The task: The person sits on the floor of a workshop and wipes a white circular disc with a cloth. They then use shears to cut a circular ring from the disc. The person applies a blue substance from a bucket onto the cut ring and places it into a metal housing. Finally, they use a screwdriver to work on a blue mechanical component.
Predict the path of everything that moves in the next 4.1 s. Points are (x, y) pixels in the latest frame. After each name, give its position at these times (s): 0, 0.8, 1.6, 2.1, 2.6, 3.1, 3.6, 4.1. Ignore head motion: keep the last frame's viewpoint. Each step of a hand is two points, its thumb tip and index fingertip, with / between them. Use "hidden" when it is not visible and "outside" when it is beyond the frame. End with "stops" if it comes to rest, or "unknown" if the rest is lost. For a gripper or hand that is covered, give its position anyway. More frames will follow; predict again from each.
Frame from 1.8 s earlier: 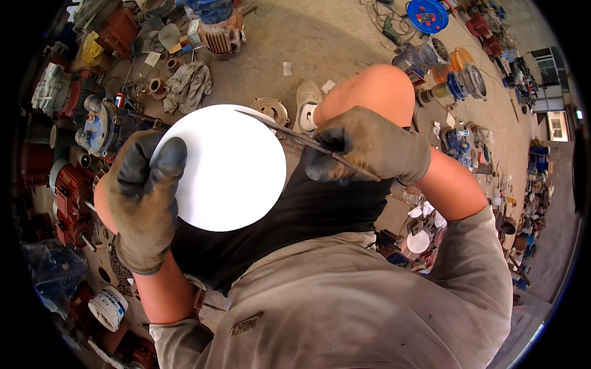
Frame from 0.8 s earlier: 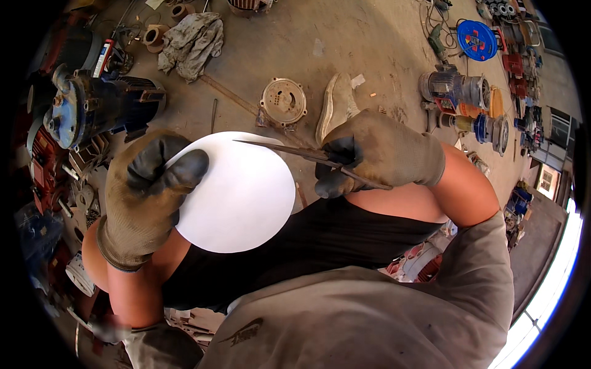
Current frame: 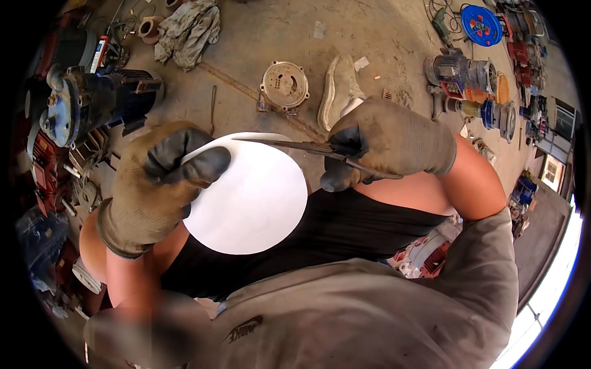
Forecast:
metal shears: (316, 149) (340, 107) (328, 115) (325, 125) (322, 131) (320, 134) (320, 132) (312, 137)
white paper disc: (243, 195) (252, 125) (241, 143) (243, 158) (242, 166) (238, 174) (229, 165) (224, 171)
left hand: (228, 160)/(210, 159) (179, 116)/(188, 104) (185, 113)/(183, 99) (201, 119)/(198, 113) (213, 128)/(203, 118) (218, 134)/(205, 110) (203, 103)/(197, 103) (206, 109)/(200, 101)
right hand: (343, 179)/(343, 160) (364, 156)/(366, 132) (340, 167)/(346, 131) (344, 169)/(345, 144) (336, 172)/(342, 150) (333, 176)/(345, 155) (329, 176)/(347, 161) (325, 176)/(345, 163)

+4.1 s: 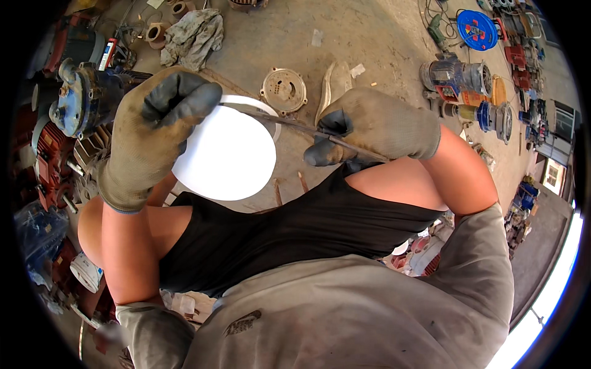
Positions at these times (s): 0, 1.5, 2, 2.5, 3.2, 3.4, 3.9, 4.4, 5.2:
metal shears: (305, 128) outside outside (376, 7) (374, 6) (318, 16) (284, 27) (252, 127) (243, 108)
white paper disc: (223, 152) (174, 32) (174, 32) (174, 32) (174, 32) (174, 32) hidden hidden hidden
white paper gasket ring: hidden (162, 87) (218, 51) (253, 43) (255, 31) (210, 78) (166, 95) (130, 88) (132, 102)
left hand: (210, 98)/(205, 92) (64, 88)/(89, 65) (118, 60)/(163, 48) (146, 71)/(184, 57) (164, 75)/(150, 38) (209, 66)/(232, 40) (134, 38)/(191, 9) (104, 32)/outside (106, 46)/(174, 7)
right hand: (316, 163)/(336, 153) outside (304, 31)/(289, 15) (338, 18)/(328, 13) (311, 45)/(311, 17) (265, 80)/(263, 40) (234, 103)/(235, 60) (247, 195)/(226, 155) (231, 157)/(250, 148)

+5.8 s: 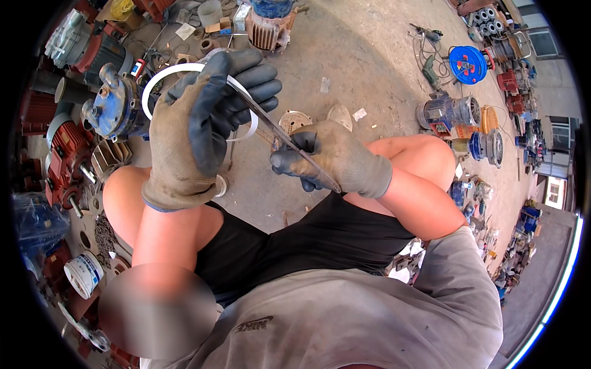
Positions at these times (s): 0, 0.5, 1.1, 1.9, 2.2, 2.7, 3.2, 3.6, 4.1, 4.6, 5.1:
metal shears: (282, 135) (281, 133) (282, 130) (281, 133) (280, 132) (278, 133) (282, 132) (282, 132) (283, 139) (290, 132) (294, 87)
white paper gasket ring: (200, 103) (204, 105) (202, 105) (203, 105) (203, 107) (201, 108) (203, 104) (206, 107) (197, 115) (194, 116) (225, 117)
left hand: (209, 58)/(252, 58) (192, 54)/(236, 47) (205, 54)/(247, 54) (197, 54)/(238, 50) (202, 56)/(243, 54) (205, 58)/(246, 59) (189, 58)/(227, 48) (197, 61)/(236, 56) (200, 64)/(236, 66) (196, 64)/(231, 59) (204, 60)/(243, 55)
right hand: (269, 163)/(291, 172) (271, 163)/(286, 165) (273, 160)/(301, 168) (270, 159)/(291, 166) (273, 160)/(286, 163) (272, 162)/(288, 165) (272, 155)/(288, 158) (270, 153)/(285, 160) (271, 162)/(293, 166) (284, 157)/(294, 158) (268, 129)/(272, 108)

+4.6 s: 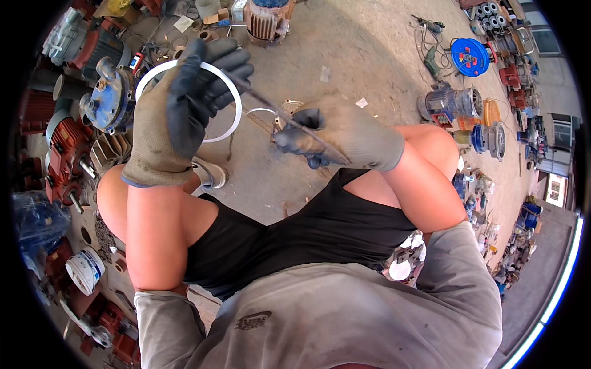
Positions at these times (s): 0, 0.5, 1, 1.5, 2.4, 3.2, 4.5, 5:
metal shears: (286, 117) (291, 71) (319, 47) (344, 60) (352, 188) hidden hidden hidden
white paper gasket ring: (188, 101) (220, 102) (256, 72) (256, 96) (167, 81) (197, 122) (68, 324) hidden
left hand: (190, 49)/(226, 44) (198, 45)/(239, 41) (244, 78)/(262, 70) (285, 81)/(283, 85) (151, 60)/(164, 42) (222, 126)/(222, 125) unknown
right hand: (279, 142)/(291, 144) (264, 114)/(268, 93) (298, 89)/(301, 74) (330, 81)/(324, 69) (343, 193)/(348, 195) (149, 41)/outside unknown

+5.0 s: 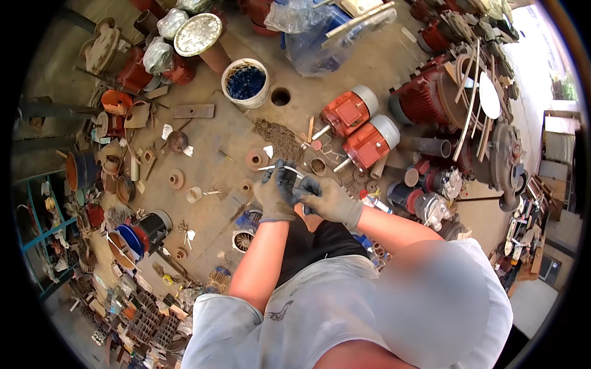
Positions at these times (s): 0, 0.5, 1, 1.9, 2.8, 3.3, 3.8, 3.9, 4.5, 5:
white paper gasket ring: (280, 172) (249, 127) (236, 132) (232, 139) (239, 148) (235, 140) (234, 135) (237, 133) (304, 154) (370, 290)
left hand: (277, 165)/(281, 164) (254, 128)/(255, 128) (248, 132)/(249, 132) (242, 141)/(243, 143) (247, 152)/(248, 152) (246, 141)/(248, 142) (244, 138)/(246, 139) (243, 137)/(245, 136) (304, 164)/(303, 165) (366, 292)/(365, 290)
right hand: (293, 202)/(298, 203) (252, 91)/(258, 88) (254, 86)/(258, 87) (253, 81)/(251, 79) (256, 89)/(256, 89) (259, 92)/(259, 92) (258, 73)/(257, 70) (265, 74)/(264, 70) (332, 257)/(326, 244) (315, 342)/(322, 325)

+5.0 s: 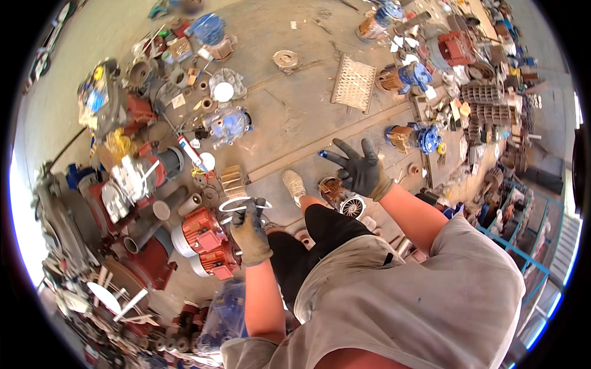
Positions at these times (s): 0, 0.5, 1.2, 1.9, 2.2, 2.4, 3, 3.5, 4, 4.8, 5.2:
white paper gasket ring: (244, 205) (216, 104) (241, 48) (258, 39) (268, 42) (264, 52) (251, 56) stops
left hand: (251, 208)/(251, 204) (219, 95)/(220, 93) (251, 46)/(250, 48) (269, 40)/(262, 41) (273, 42)/(265, 40) (271, 49)/(263, 50) (265, 57)/(258, 59) stops
right hand: (364, 139)/(333, 144) (341, 46)/(320, 58) outside/(261, 11) (268, 5)/(266, 14) (290, 36)/(291, 42) (288, 46)/(288, 53) (278, 47)/(278, 53) (275, 61)/(277, 62) (286, 54)/(281, 54) (295, 62)/(294, 60) (282, 48)/(284, 52)

